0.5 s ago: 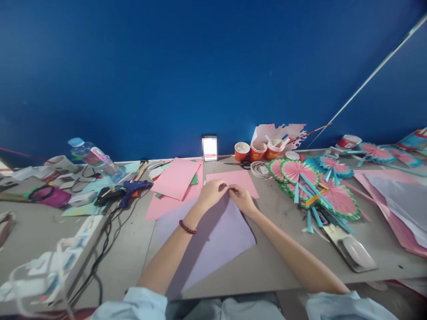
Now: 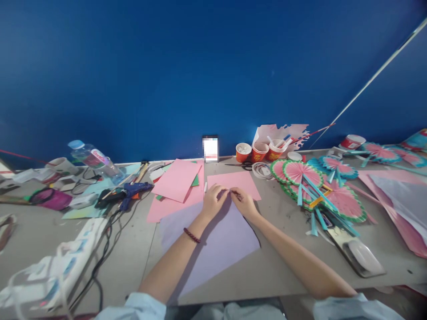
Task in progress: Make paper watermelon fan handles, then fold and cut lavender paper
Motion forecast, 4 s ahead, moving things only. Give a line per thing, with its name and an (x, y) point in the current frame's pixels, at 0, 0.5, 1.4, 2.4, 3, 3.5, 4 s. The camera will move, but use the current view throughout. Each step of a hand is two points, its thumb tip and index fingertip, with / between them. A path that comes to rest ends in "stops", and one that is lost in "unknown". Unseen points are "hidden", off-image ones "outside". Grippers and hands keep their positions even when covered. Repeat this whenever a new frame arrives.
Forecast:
lavender paper sheet: (215, 238) (215, 239) (215, 239) (213, 238) (202, 216) (203, 218) (204, 219)
black-handled scissors: (242, 165) (242, 165) (242, 165) (247, 183) (245, 187) (240, 193) (242, 189)
left hand: (227, 191)/(228, 191) (227, 192)/(230, 191) (220, 191)/(225, 188) (224, 191)/(228, 191) (215, 171)/(218, 170) (213, 175)/(214, 173) (210, 177)/(207, 180)
right hand: (231, 194)/(228, 193) (232, 193)/(227, 193) (249, 167)/(245, 167) (241, 184)/(248, 186) (234, 198)/(238, 190) (236, 197)/(238, 189) (236, 194)/(240, 188)

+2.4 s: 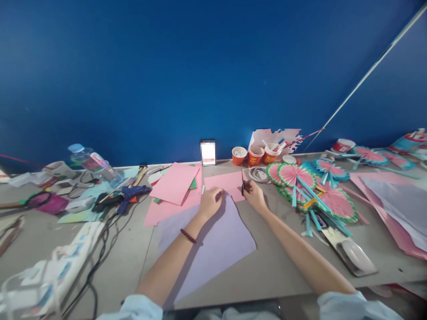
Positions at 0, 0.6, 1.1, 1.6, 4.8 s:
lavender paper sheet: (210, 240) (200, 219) (201, 220) (201, 222) (181, 225)
black-handled scissors: (244, 185) (241, 189) (236, 195) (239, 191) (245, 190)
left hand: (221, 194)/(225, 193) (213, 174)/(216, 173) (210, 178)/(211, 176) (207, 180)/(205, 183) (160, 160)/(169, 155)
right hand: (238, 187)/(245, 188) (231, 200)/(235, 193) (233, 200)/(235, 192) (233, 196)/(236, 191) (234, 195)/(239, 193)

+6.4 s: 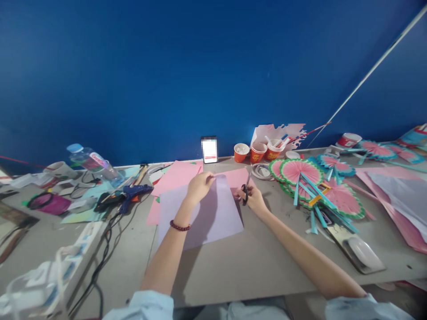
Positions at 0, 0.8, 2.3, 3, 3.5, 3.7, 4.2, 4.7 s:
lavender paper sheet: (202, 213) (198, 203) (194, 198) stops
black-handled scissors: (246, 188) (237, 193) (239, 198) (241, 203) stops
left hand: (213, 178)/(215, 180) (199, 171)/(200, 172) (191, 168)/(191, 169) (186, 167)/(186, 168) (185, 166)/(186, 167) (186, 166)/(186, 167) stops
right hand: (235, 191)/(241, 191) (231, 200)/(237, 194) (233, 205)/(237, 206) (238, 212)/(246, 213) (242, 209)/(249, 210) (241, 211)/(250, 212) stops

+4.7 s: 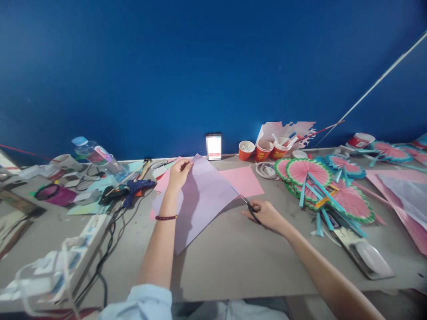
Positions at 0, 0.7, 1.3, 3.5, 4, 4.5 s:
lavender paper sheet: (197, 196) (197, 197) (197, 197) (190, 197) (192, 191) (194, 186)
black-handled scissors: (248, 203) (248, 203) (248, 204) (243, 215) stops
left hand: (193, 163)/(193, 164) (193, 163)/(193, 165) (194, 164)/(194, 164) (219, 202)/(223, 205) unknown
right hand: (244, 212)/(254, 214) (244, 213)/(254, 214) (244, 214)/(255, 216) (236, 218)/(243, 225) stops

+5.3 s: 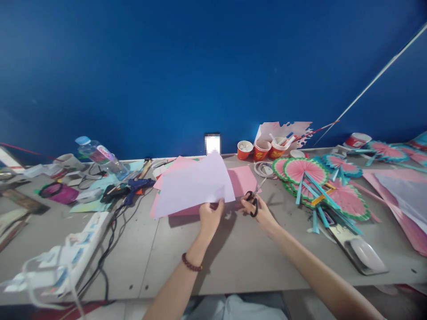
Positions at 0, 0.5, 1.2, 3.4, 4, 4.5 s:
lavender paper sheet: (196, 185) (214, 201) (217, 189) (195, 196) stops
black-handled scissors: (254, 197) (263, 192) (263, 192) (237, 214) stops
left hand: (223, 200)/(221, 208) (245, 221)/(244, 215) (228, 203)/(230, 200) (225, 203)/(226, 210) stops
right hand: (242, 201)/(245, 199) (248, 197)/(257, 192) (249, 196)/(255, 191) (230, 218)/(233, 222) stops

